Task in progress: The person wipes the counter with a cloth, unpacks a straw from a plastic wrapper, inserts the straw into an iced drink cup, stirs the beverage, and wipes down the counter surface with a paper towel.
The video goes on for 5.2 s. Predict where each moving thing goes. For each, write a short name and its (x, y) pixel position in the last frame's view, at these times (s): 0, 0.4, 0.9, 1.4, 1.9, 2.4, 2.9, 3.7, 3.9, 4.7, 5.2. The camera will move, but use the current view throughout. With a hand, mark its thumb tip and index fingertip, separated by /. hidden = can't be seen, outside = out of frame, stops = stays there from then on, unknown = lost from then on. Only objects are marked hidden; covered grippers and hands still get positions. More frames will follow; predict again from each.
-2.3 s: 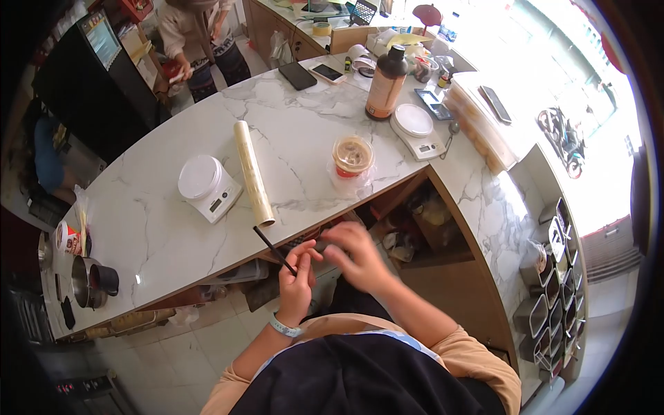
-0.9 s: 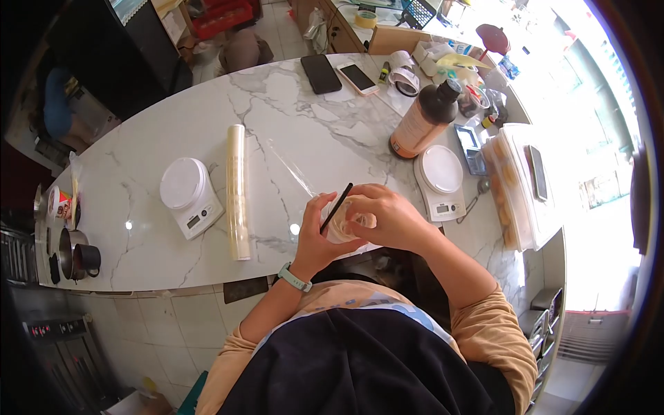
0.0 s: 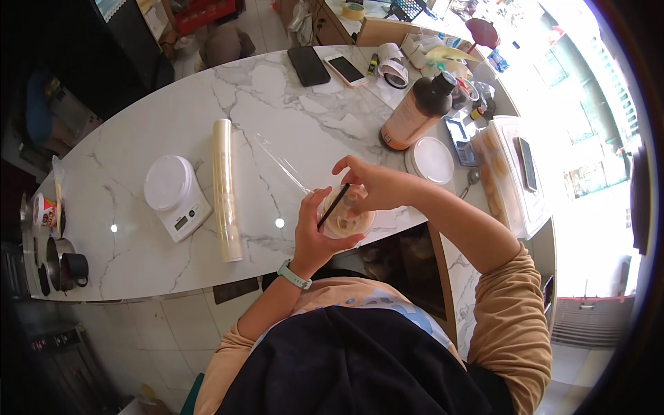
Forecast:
red iced drink cup with clear lid: (345, 215) (346, 215) (348, 214) (347, 214) (347, 213) (347, 210) (360, 237) (354, 205) (349, 209) (352, 209) (348, 201)
black straw: (333, 205) (334, 207) (334, 205) (334, 206) (332, 206) (320, 211) (376, 218) (365, 211) (362, 209) (370, 211) (337, 205)
clear plastic straw wrapper: (282, 164) (284, 165) (286, 165) (287, 164) (287, 165) (276, 173) (326, 157) (329, 157) (324, 164) (327, 167) (320, 164)
left hand: (360, 236)/(328, 191) (363, 235)/(330, 191) (363, 234)/(330, 191) (363, 234)/(330, 190) (363, 233)/(330, 189) (360, 243)/(319, 194) (376, 273)/(350, 207) (365, 226)/(350, 189) (368, 222)/(353, 190) (369, 225)/(355, 191) (366, 220)/(346, 188)
right hand: (353, 216)/(341, 176) (353, 218)/(339, 178) (358, 211)/(341, 168) (354, 221)/(354, 189) (354, 218)/(344, 186) (358, 203)/(349, 169) (380, 229)/(377, 214) (359, 234)/(355, 227) (370, 214)/(364, 199) (374, 216)/(371, 199) (375, 223)/(378, 170)

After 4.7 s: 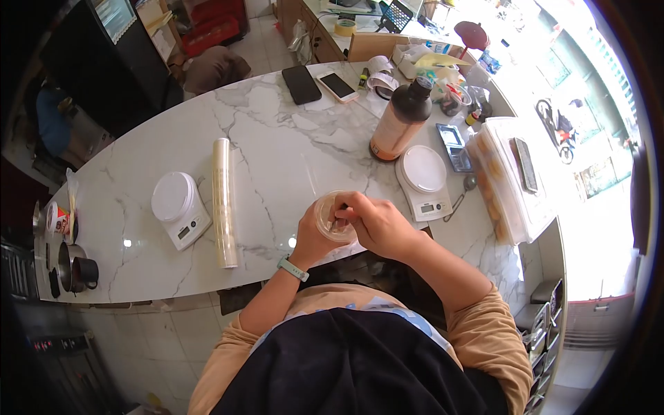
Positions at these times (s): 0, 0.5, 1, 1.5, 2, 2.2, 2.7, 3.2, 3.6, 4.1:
red iced drink cup with clear lid: (335, 218) (331, 210) (320, 170) (352, 176) (347, 170) (360, 183) (353, 183) (350, 183) (346, 183) (354, 181)
black straw: (338, 215) (321, 214) (271, 135) (306, 96) (314, 96) (321, 117) (323, 95) (326, 125) (318, 105) (329, 120)
clear plastic bag: (334, 251) (334, 251) (345, 209) (361, 209) stops
left hand: (352, 232)/(337, 201) (349, 228)/(329, 198) (337, 181)/(319, 148) (372, 169)/(349, 122) (374, 172)/(349, 119) (382, 199)/(364, 141) (382, 183)/(358, 132) (370, 196)/(352, 142) (372, 186)/(345, 136) (375, 189)/(357, 141)
right hand: (343, 220)/(338, 204) (345, 227)/(345, 176) (363, 210)/(361, 196) (320, 123)/(330, 110) (314, 116)/(336, 111) (323, 129)/(344, 126) (319, 106)/(341, 108) (331, 144)/(348, 137) (323, 127)/(337, 121) (332, 138)/(352, 133)

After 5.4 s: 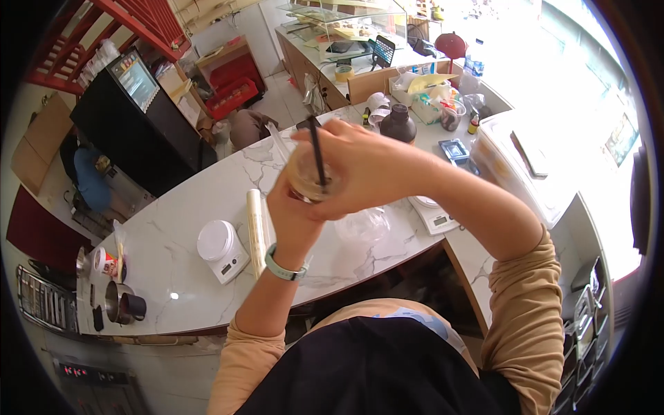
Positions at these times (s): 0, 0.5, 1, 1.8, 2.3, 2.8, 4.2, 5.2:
red iced drink cup with clear lid: (315, 174) (350, 206) (347, 225) (345, 296) (353, 290) (339, 258) (332, 237) (321, 222)
black straw: (316, 153) (364, 208) (367, 234) (323, 306) (330, 300) (328, 265) (316, 248) (310, 200)
clear plastic straw wrapper: (278, 143) hidden hidden (323, 202) (327, 203) (323, 212) (311, 197) hidden
left hand: (349, 190)/(310, 151) (340, 260)/(310, 224) (355, 279)/(325, 231) (351, 280)/(346, 254) (352, 275)/(349, 250) (354, 277)/(340, 243) (347, 254)/(331, 229) (357, 239)/(333, 205)
right hand: (318, 212)/(306, 137) (362, 236)/(338, 186) (359, 259)/(332, 203) (330, 323)/(321, 320) (331, 323)/(325, 320) (335, 275)/(325, 264) (333, 258)/(319, 244) (311, 215)/(316, 197)

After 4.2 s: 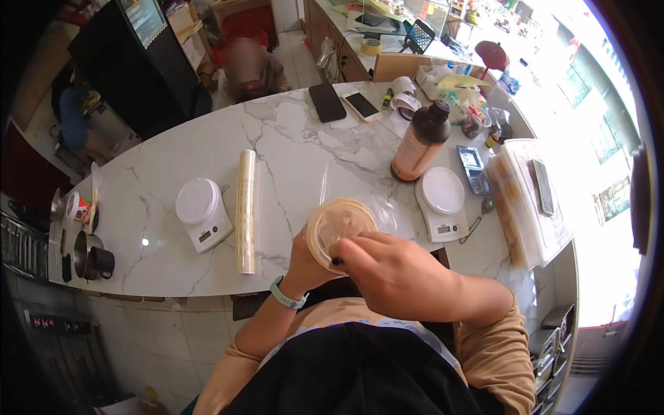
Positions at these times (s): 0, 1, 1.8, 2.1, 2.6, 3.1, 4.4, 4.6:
red iced drink cup with clear lid: (340, 232) (338, 219) (343, 186) (338, 185) (347, 173) (412, 213) (286, 262) (282, 291)
black straw: (336, 260) (357, 211) (361, 139) (371, 144) (388, 273) (406, 255) (259, 300) (260, 341)
clear plastic straw wrapper: (325, 182) hidden hidden hidden hidden (449, 198) (271, 209) (252, 246)
left hand: (355, 257)/(340, 222) (376, 248)/(355, 200) (375, 225)/(352, 163) (369, 227)/(348, 162) (381, 225)/(373, 179) (419, 262)/(426, 213) (310, 297)/(292, 247) (311, 322)/(279, 276)
right hand: (354, 274)/(343, 258) (355, 232)/(367, 209) (359, 149)/(372, 131) (372, 146)/(375, 128) (389, 239)/(371, 228) (415, 275)/(433, 253) (264, 306)/(248, 293) (273, 340)/(248, 335)

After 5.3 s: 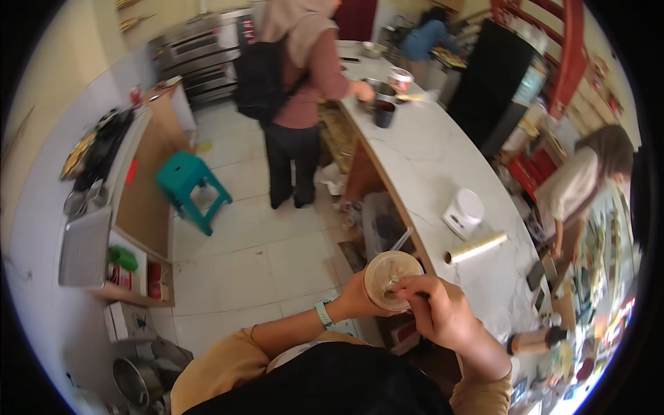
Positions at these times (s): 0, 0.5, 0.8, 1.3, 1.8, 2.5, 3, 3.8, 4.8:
red iced drink cup with clear lid: (392, 280) (225, 279) (185, 281) (164, 322) (207, 344) (423, 330) (463, 335) (412, 300) (332, 214)
black straw: (405, 294) (227, 281) (194, 286) (167, 358) (202, 381) (361, 352) (458, 348) (433, 284) hidden
clear plastic straw wrapper: (402, 240) hidden hidden hidden (263, 274) (460, 302) (491, 312) hidden hidden
left hand: (400, 314)/(398, 263) (238, 307)/(230, 264) (196, 307)/(183, 264) (168, 313)/(177, 289) (223, 333)/(243, 321) (419, 366)/(435, 341) (454, 368)/(471, 330) (404, 338)/(431, 296) (309, 208)/(385, 206)
right hand: (407, 296)/(409, 288) (185, 289)/(179, 278) (155, 298)/(148, 288) (97, 352)/(88, 341) (159, 404)/(146, 400) (426, 375)/(441, 363) (484, 363)/(496, 358) (442, 302)/(457, 302) (304, 7)/(351, 57)

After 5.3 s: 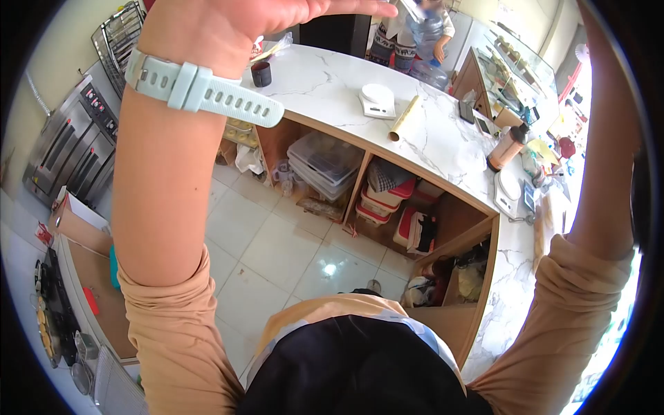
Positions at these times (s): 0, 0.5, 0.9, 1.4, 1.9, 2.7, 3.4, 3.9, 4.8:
red iced drink cup with clear lid: (340, 106) (331, 139) (325, 161) (329, 214) (324, 231) (319, 220) (329, 202) (319, 191) (315, 179)
black straw: hidden hidden (409, 40) (399, 174) (475, 247) (465, 293) stops
clear plastic straw wrapper: hidden hidden (315, 114) (317, 155) (304, 167) (298, 169) (300, 159) (293, 155) hidden

